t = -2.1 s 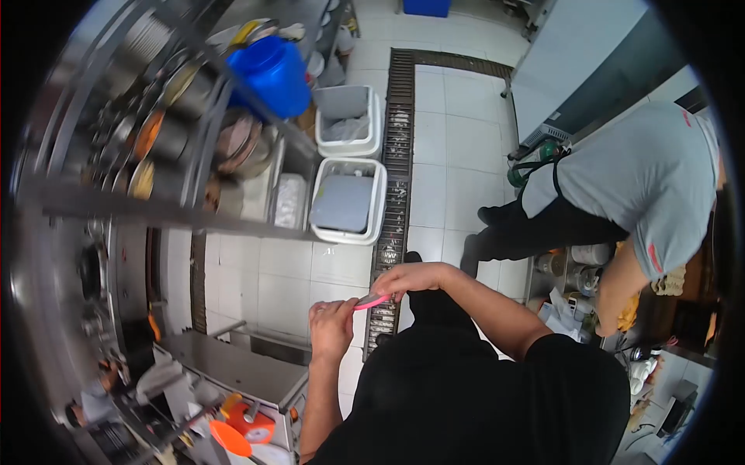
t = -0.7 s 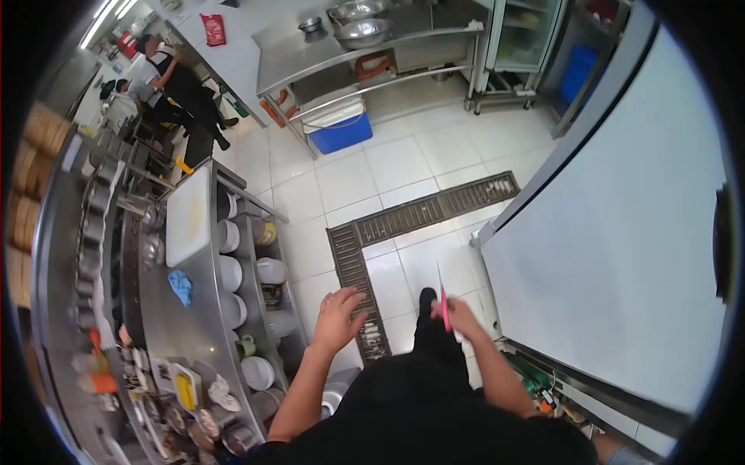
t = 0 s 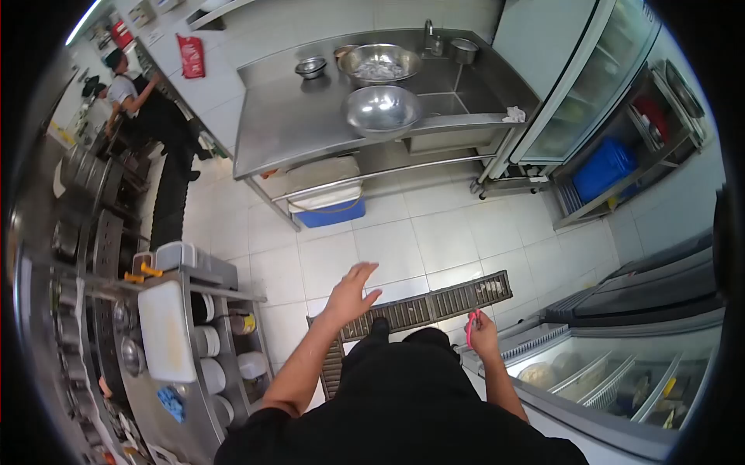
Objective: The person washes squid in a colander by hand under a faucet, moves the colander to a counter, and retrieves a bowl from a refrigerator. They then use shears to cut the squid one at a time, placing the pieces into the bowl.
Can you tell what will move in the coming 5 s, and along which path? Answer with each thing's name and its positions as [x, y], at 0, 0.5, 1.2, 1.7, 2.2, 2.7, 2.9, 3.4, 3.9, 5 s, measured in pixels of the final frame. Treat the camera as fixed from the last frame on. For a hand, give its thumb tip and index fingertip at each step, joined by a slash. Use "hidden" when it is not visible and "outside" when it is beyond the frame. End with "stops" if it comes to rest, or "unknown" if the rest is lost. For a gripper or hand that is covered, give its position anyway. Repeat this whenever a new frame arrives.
pink-handled kitchen shears: [473, 322] [463, 161] [372, 82] [375, 98] [408, 87] [418, 81] [415, 86] [372, 94] [347, 91] [322, 73]
large steel mixing bowl: [383, 110] [381, 108] [294, 104] [300, 110] [305, 118] [310, 112] stops
steel colander of squid: [378, 64] [378, 64] [379, 65] [380, 86] [389, 94] [389, 101] stops
raw squid piece: hidden hidden hidden hidden hidden hidden hidden [361, 71] [345, 53] [317, 73]
left hand: [378, 294]/[375, 267] [393, 139]/[386, 126] [294, 120]/[293, 116] [306, 120]/[306, 119] [320, 126]/[321, 124] [382, 83]/[388, 82] [381, 92]/[384, 92] [361, 72]/[362, 69] [349, 50]/[350, 49] [320, 75]/[328, 72]
right hand: [469, 321]/[470, 318] [458, 164]/[459, 163] [379, 87]/[377, 81] [382, 99]/[381, 96] [413, 90]/[414, 84] [415, 82]/[421, 85] [410, 87]/[418, 91] [362, 95]/[366, 102] [340, 86]/[337, 100] [321, 70]/[318, 87]

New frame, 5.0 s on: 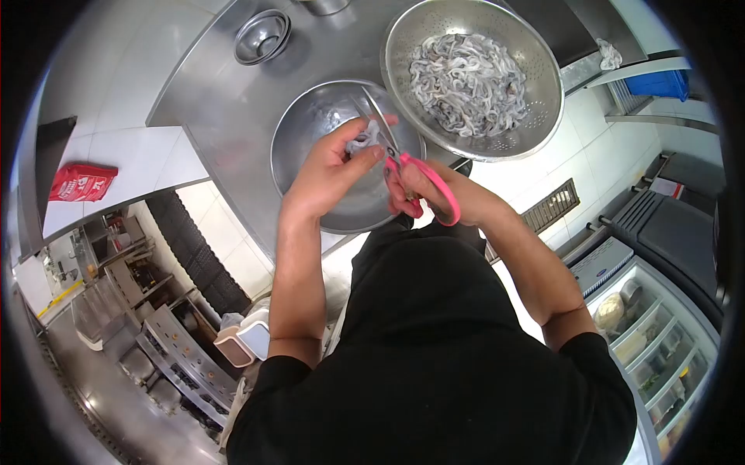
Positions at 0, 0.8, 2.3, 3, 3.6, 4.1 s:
pink-handled kitchen shears: [397, 158] [386, 170] [400, 194] [400, 183] stops
raw squid piece: [364, 139] [372, 157] [343, 136] [350, 138] [346, 139] [368, 160]
left hand: [384, 152]/[391, 123] [368, 169]/[366, 164] [344, 149]/[338, 118] [346, 145]/[331, 116] [345, 147]/[323, 128] [371, 168]/[348, 148]
right hand: [403, 168]/[409, 202] [385, 190]/[404, 209] [392, 218]/[407, 226] [394, 207]/[407, 203] stops

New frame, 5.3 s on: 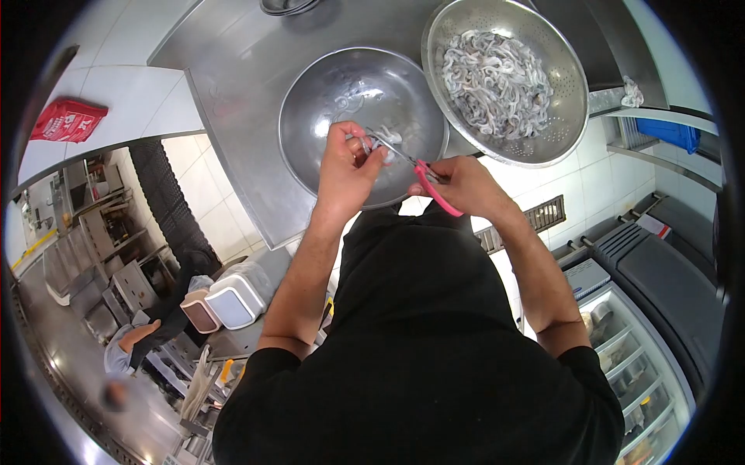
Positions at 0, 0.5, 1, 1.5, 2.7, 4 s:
pink-handled kitchen shears: [417, 164] [417, 156] [434, 158] [553, 159] [529, 136] [456, 87]
raw squid piece: [376, 143] [374, 154] [376, 115] hidden hidden hidden
raw squid piece: hidden hidden hidden hidden [533, 6] [434, 42]
left hand: [384, 149]/[363, 134] [385, 161]/[368, 144] [356, 142]/[351, 123] [500, 59]/[501, 55] [535, 12]/[523, 3] [436, 63]/[451, 29]
right hand: [410, 191]/[438, 192] [406, 177]/[432, 188] [422, 178]/[454, 190] [549, 162]/[545, 186] [530, 147]/[513, 165] [448, 112]/[441, 135]

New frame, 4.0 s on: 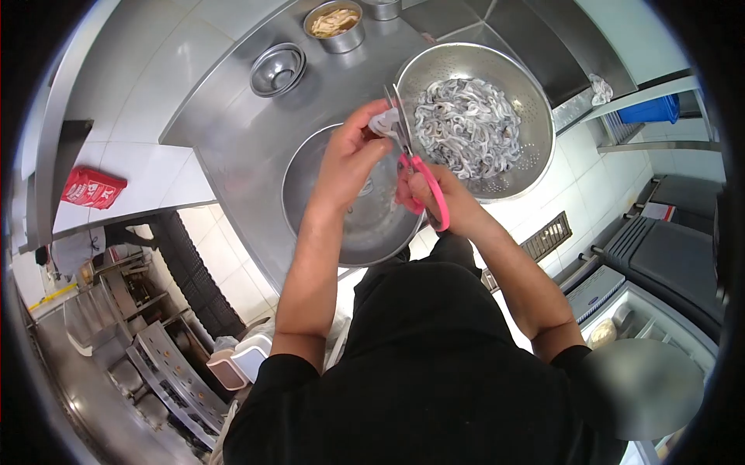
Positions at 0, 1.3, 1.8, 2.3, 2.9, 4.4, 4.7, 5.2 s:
pink-handled kitchen shears: [410, 156] [389, 197] [394, 220] [397, 216] [398, 209] [441, 201] [537, 176] [563, 168]
raw squid piece: [385, 122] [322, 180] [343, 181] [354, 188] [372, 206] [371, 173] hidden hidden
left hand: [390, 140]/[397, 106] [328, 178]/[324, 160] [335, 176]/[336, 166] [346, 178]/[348, 171] [368, 196]/[369, 192] [378, 173]/[376, 160] [470, 120]/[471, 112] [483, 110]/[481, 103]
right hand: [405, 180]/[406, 198] [384, 215]/[400, 228] [390, 239]/[410, 252] [392, 237]/[405, 249] [390, 241]/[413, 229] [445, 213]/[454, 241] [542, 179]/[530, 211] [568, 168]/[552, 198]

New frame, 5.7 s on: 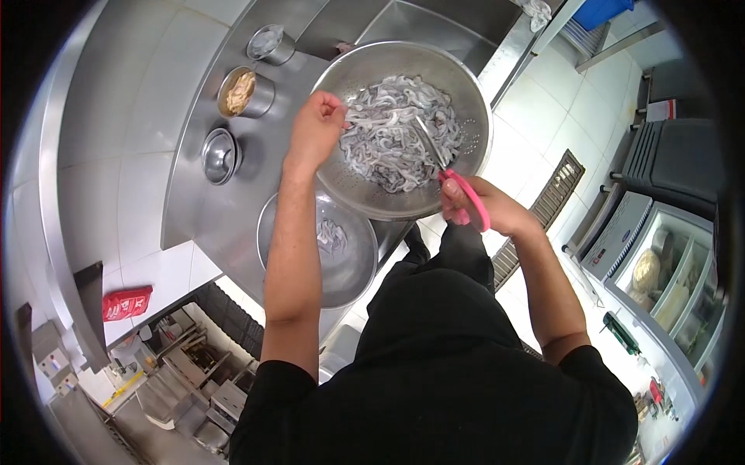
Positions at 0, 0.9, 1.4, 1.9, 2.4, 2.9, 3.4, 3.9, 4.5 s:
pink-handled kitchen shears: [446, 173] [290, 236] [292, 245] [293, 263] [302, 267] [322, 266] [333, 273] [331, 278] [324, 274]
raw squid piece: [354, 117] [240, 198] [248, 220] [265, 240] [292, 247] [277, 256] [279, 263] [272, 261] [278, 269]
left hand: [344, 109]/[342, 106] [213, 205]/[208, 189] [231, 229]/[235, 207] [279, 252]/[283, 229] [297, 255]/[302, 249] [283, 265]/[276, 250] [282, 267]/[264, 246] [273, 266]/[258, 248] [282, 271]/[259, 260]
right hand: [445, 180]/[455, 213] [295, 246]/[300, 273] [291, 265]/[308, 277] [295, 283]/[320, 293] [307, 267]/[331, 291] [320, 279]/[350, 289] [330, 296]/[357, 285] [332, 306]/[356, 286] [329, 307]/[351, 282]

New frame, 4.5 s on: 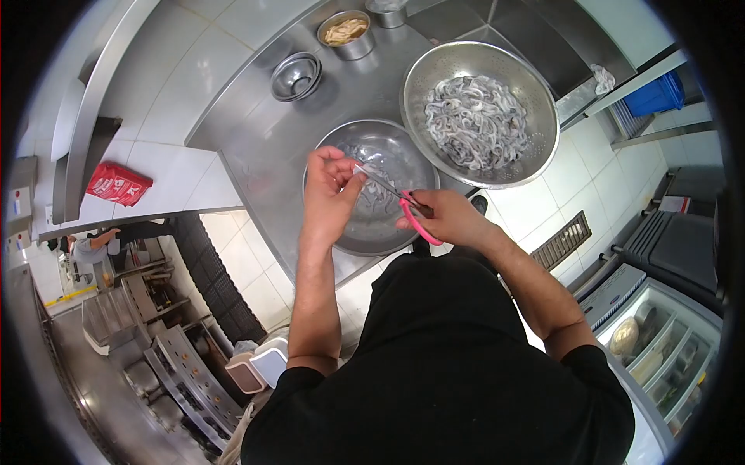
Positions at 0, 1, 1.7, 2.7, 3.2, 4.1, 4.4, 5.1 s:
pink-handled kitchen shears: [402, 195] [410, 207] [417, 204] [561, 122] [561, 122] [564, 148] [559, 151] [537, 150]
raw squid piece: [359, 170] [384, 192] hidden hidden hidden hidden hidden hidden
raw squid piece: hidden hidden hidden [466, 109] [475, 84] hidden hidden [459, 88]
left hand: [362, 174]/[343, 153] [377, 200]/[388, 180] [372, 193]/[375, 178] [466, 113]/[461, 107] [464, 82]/[457, 77] [454, 79]/[454, 65] [477, 122]/[479, 110] [446, 83]/[445, 75]
right hand: [399, 228]/[419, 216] [412, 239]/[430, 230] [423, 226]/[440, 226] [562, 135]/[565, 148] [560, 133]/[557, 150] [560, 160]/[558, 177] [556, 163]/[550, 178] [536, 162]/[536, 184]

